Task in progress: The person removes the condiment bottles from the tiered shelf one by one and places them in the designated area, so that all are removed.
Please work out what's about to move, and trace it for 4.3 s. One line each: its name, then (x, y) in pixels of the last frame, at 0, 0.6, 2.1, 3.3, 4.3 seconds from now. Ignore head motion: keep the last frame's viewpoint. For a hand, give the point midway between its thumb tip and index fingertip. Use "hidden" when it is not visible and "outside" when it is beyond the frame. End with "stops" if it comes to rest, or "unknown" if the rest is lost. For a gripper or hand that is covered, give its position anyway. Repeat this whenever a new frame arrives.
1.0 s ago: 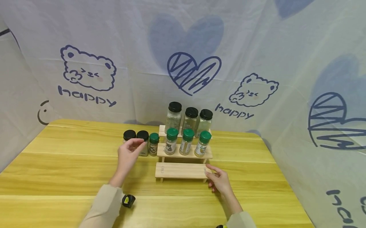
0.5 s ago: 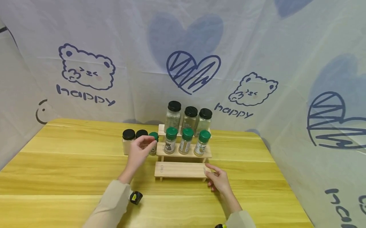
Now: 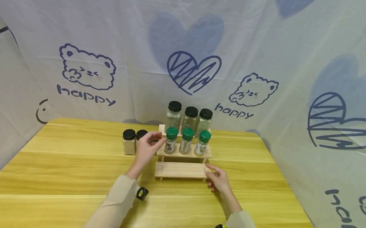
green-capped spice jar with bold black lettering: (170, 141) (171, 141) (164, 140) (148, 143) (151, 152)
left hand: (164, 135) (169, 132) (166, 133) (150, 136) (151, 146)

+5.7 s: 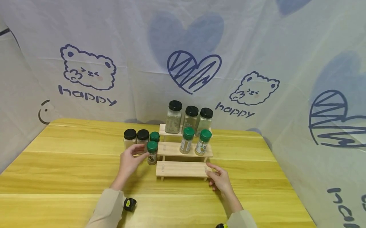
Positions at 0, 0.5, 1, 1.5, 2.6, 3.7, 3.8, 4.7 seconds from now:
left hand: (148, 148) (147, 147) (154, 147) (163, 147) (177, 138) (186, 135) stops

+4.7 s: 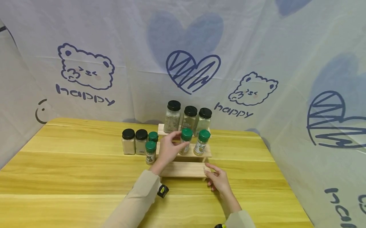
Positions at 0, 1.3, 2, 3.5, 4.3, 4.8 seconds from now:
green-capped jar of tan spice: (185, 141) (170, 146) (159, 147) (139, 150) stops
left hand: (185, 136) (171, 139) (160, 141) (140, 146) stops

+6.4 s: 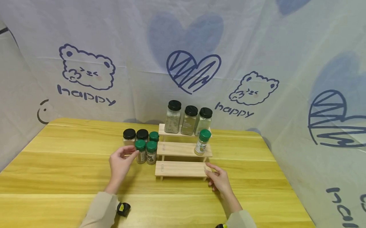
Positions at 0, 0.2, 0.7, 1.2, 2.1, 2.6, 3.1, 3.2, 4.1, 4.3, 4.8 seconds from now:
left hand: (138, 147) (139, 147) (144, 148) (150, 149) (166, 150) (178, 148) (188, 145) (190, 143) (200, 137) (201, 137) (203, 136)

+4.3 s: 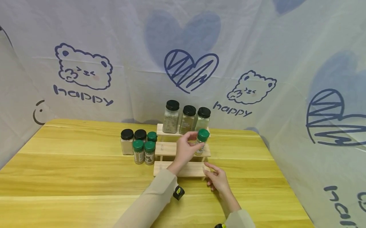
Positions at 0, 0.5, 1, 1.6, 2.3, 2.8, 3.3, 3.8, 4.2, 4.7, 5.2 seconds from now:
green-capped spice jar with white and yellow label: (201, 142) (201, 142) (200, 142) (195, 145) (184, 147) (175, 149) (167, 149) (159, 149) (152, 150) (140, 150) (130, 152)
left hand: (200, 137) (201, 135) (200, 135) (194, 138) (185, 140) (176, 141) (168, 141) (159, 142) (152, 143) (141, 143) (131, 146)

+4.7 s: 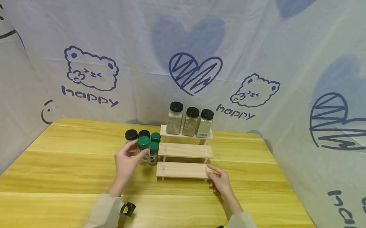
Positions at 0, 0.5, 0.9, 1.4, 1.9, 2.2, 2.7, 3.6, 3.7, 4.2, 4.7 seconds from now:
green-capped spice jar with white and yellow label: (144, 150) (134, 152) stops
left hand: (145, 144) (135, 146) (132, 146) (133, 146) (133, 146) (133, 146) (131, 147) (133, 150) (134, 149) (140, 149) (147, 147)

